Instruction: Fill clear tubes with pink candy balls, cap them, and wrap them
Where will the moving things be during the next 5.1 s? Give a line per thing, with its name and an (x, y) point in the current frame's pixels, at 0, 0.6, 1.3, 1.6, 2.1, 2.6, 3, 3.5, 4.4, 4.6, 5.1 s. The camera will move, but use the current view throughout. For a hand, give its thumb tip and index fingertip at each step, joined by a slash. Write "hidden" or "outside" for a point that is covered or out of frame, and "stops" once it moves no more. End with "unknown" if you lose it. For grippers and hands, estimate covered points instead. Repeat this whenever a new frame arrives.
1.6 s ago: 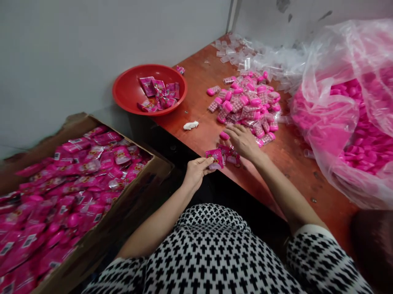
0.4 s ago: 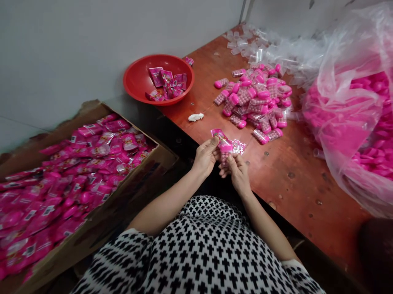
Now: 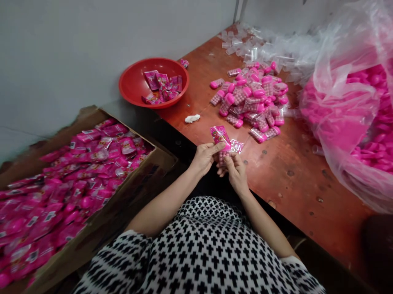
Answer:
pink printed wrapper sleeve: (220, 137) (224, 137) (221, 140) (220, 142) (178, 140) hidden hidden hidden hidden hidden hidden
pink-capped candy tube: (224, 156) (225, 156) (223, 156) (222, 155) (176, 139) hidden hidden hidden hidden hidden hidden
pink printed wrapper sleeve: hidden hidden hidden hidden hidden hidden (226, 146) (225, 147) (216, 146) (216, 145) (222, 141)
pink-capped candy tube: hidden hidden hidden hidden hidden hidden hidden hidden (240, 151) (228, 161) (228, 159)
left hand: (226, 143)/(222, 150) (230, 147)/(228, 153) (229, 147)/(224, 156) (226, 148)/(223, 155) (184, 146)/(192, 146) (224, 151)/(226, 144) (223, 146)/(226, 144) (228, 151)/(226, 153) (214, 142)/(214, 144) (215, 141)/(216, 144) (227, 145)/(225, 148)
right hand: (226, 156)/(225, 157) (228, 154)/(227, 157) (227, 156)/(225, 160) (228, 158)/(228, 156) (224, 152)/(225, 153) (238, 150)/(239, 154) (234, 146)/(236, 145) (234, 143)/(232, 139) (246, 156)/(241, 154) (233, 167)/(228, 163) (232, 163)/(228, 163)

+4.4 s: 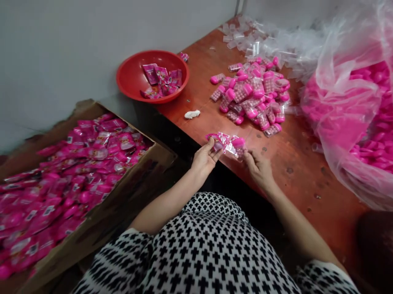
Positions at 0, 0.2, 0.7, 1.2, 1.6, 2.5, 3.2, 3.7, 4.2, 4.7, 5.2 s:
pink printed wrapper sleeve: (216, 142) (216, 141) (223, 137) (228, 138) (222, 140) hidden hidden hidden hidden hidden hidden
pink-capped candy tube: (240, 148) (228, 157) (228, 155) (229, 154) (226, 153) hidden hidden hidden hidden hidden hidden
pink printed wrapper sleeve: hidden hidden hidden hidden hidden hidden (223, 142) (210, 145) (204, 137) (217, 136) (219, 137)
left hand: (213, 138)/(213, 140) (215, 137)/(216, 140) (227, 141)/(225, 145) (235, 147)/(231, 153) (230, 148)/(229, 151) (223, 144)/(223, 139) (222, 144)/(223, 146) (211, 139)/(210, 144) (204, 134)/(206, 136) (217, 138)/(216, 146) (226, 147)/(222, 153)
right hand: (246, 153)/(241, 151) (233, 163)/(228, 160) (232, 159)/(227, 159) (234, 156)/(229, 159) (232, 159)/(234, 155) (233, 148)/(233, 151) (226, 139)/(229, 134) (233, 118)/(225, 118) (219, 154)/(219, 155) (221, 155)/(220, 158) (222, 154)/(221, 158)

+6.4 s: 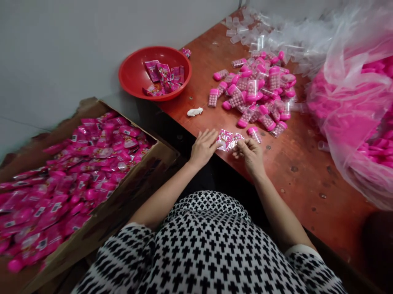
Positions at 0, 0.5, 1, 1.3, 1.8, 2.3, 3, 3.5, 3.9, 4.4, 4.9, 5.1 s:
pink printed wrapper sleeve: hidden (227, 139) (228, 140) (225, 144) (223, 150) (216, 140) (221, 135) (224, 137) (225, 137) (222, 140) (218, 143) (214, 146)
pink-capped candy tube: (254, 135) (254, 135) (254, 135) (254, 135) (255, 136) (231, 156) (228, 153) (228, 155) (229, 155) (227, 156) (222, 157) (220, 157)
left hand: (221, 143)/(218, 134) (225, 141)/(226, 138) (225, 139)/(227, 136) (224, 143)/(225, 141) (225, 145)/(221, 150) (217, 137)/(216, 139) (230, 143)/(226, 147) (233, 145)/(229, 150) (232, 146)/(230, 152) (231, 147)/(227, 154) (225, 151)/(224, 155) (223, 154)/(222, 158)
right hand: (239, 141)/(240, 146) (235, 138)/(235, 141) (235, 138)/(237, 135) (227, 141)/(231, 134) (255, 135)/(260, 138) (233, 159)/(234, 158) (227, 158)/(230, 156) (229, 155)/(230, 157) (229, 156)/(232, 156) (227, 159)/(232, 156) (226, 164)/(227, 156) (225, 163)/(227, 159)

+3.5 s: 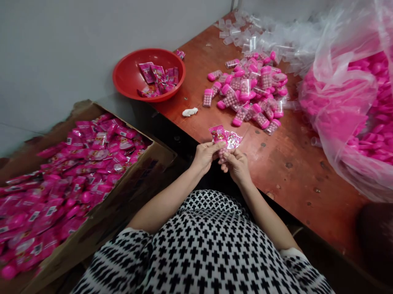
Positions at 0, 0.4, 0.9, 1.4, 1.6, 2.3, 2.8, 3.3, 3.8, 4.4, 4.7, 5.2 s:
pink printed wrapper sleeve: (218, 135) (219, 135) (217, 138) (212, 141) (209, 144) (207, 142) (207, 148) (201, 150) hidden hidden hidden hidden
pink-capped candy tube: (223, 153) (223, 152) (221, 154) (217, 155) (214, 154) (215, 156) (213, 161) (198, 150) hidden hidden hidden hidden
pink printed wrapper sleeve: hidden hidden hidden hidden hidden hidden hidden hidden hidden (226, 136) (220, 146) (209, 143)
left hand: (227, 143)/(224, 148) (225, 143)/(225, 150) (224, 144)/(222, 151) (220, 149)/(219, 153) (217, 152)/(217, 156) (214, 149)/(215, 152) (214, 152)/(215, 157) (207, 157)/(209, 158) (221, 143)/(221, 134) (225, 145)/(223, 137) (221, 147)/(222, 150) (209, 139)/(208, 142)
right hand: (224, 153)/(225, 155) (224, 154)/(227, 154) (221, 157)/(227, 154) (221, 162)/(222, 154) (220, 161)/(222, 156) (219, 163)/(222, 159) (219, 169)/(222, 165) (208, 161)/(214, 159) (230, 151)/(231, 152) (227, 137)/(233, 130) (224, 141)/(224, 135) (239, 120)/(238, 119)

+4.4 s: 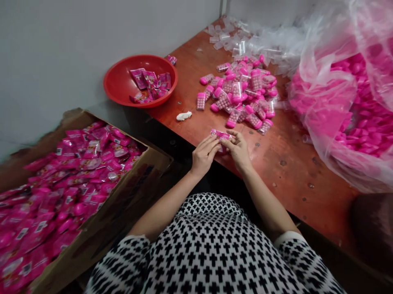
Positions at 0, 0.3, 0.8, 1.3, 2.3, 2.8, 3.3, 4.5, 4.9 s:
pink printed wrapper sleeve: (221, 138) (216, 148) (205, 146) (205, 140) (214, 138) (211, 140) (210, 140) hidden hidden
left hand: (220, 147)/(218, 139) (217, 150)/(217, 152) (204, 141)/(203, 145) (206, 139)/(207, 141) (222, 146)/(220, 152) (220, 145)/(218, 151) (218, 147)/(216, 151) (215, 144)/(213, 135) (215, 140)/(217, 138)
right hand: (222, 139)/(227, 132) (219, 144)/(219, 137) (233, 122)/(231, 120) (218, 154)/(220, 150) (219, 154)/(228, 144) (217, 157)/(225, 144) (218, 159)/(224, 151) (229, 146)/(232, 149) (227, 141)/(229, 141)

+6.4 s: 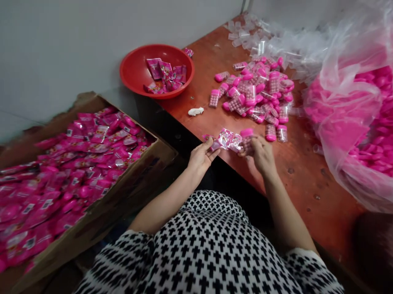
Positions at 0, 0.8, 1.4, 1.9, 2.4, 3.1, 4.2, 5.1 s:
pink printed wrapper sleeve: (212, 143) (223, 138) (225, 137) (226, 141) (229, 156) (224, 135) hidden hidden
pink-capped candy tube: (247, 140) (230, 155) (229, 153) (228, 159) (229, 165) (227, 152) hidden hidden
left hand: (212, 138)/(211, 140) (230, 145)/(225, 148) (233, 149)/(229, 154) (233, 151)/(228, 159) (235, 162)/(230, 168) (226, 144)/(226, 149) unknown
right hand: (252, 138)/(245, 141) (233, 157)/(234, 150) (234, 155)/(236, 151) (232, 156)/(234, 153) (230, 140)/(233, 146) (226, 159)/(227, 156) (237, 148)/(239, 150) (239, 148)/(240, 153)

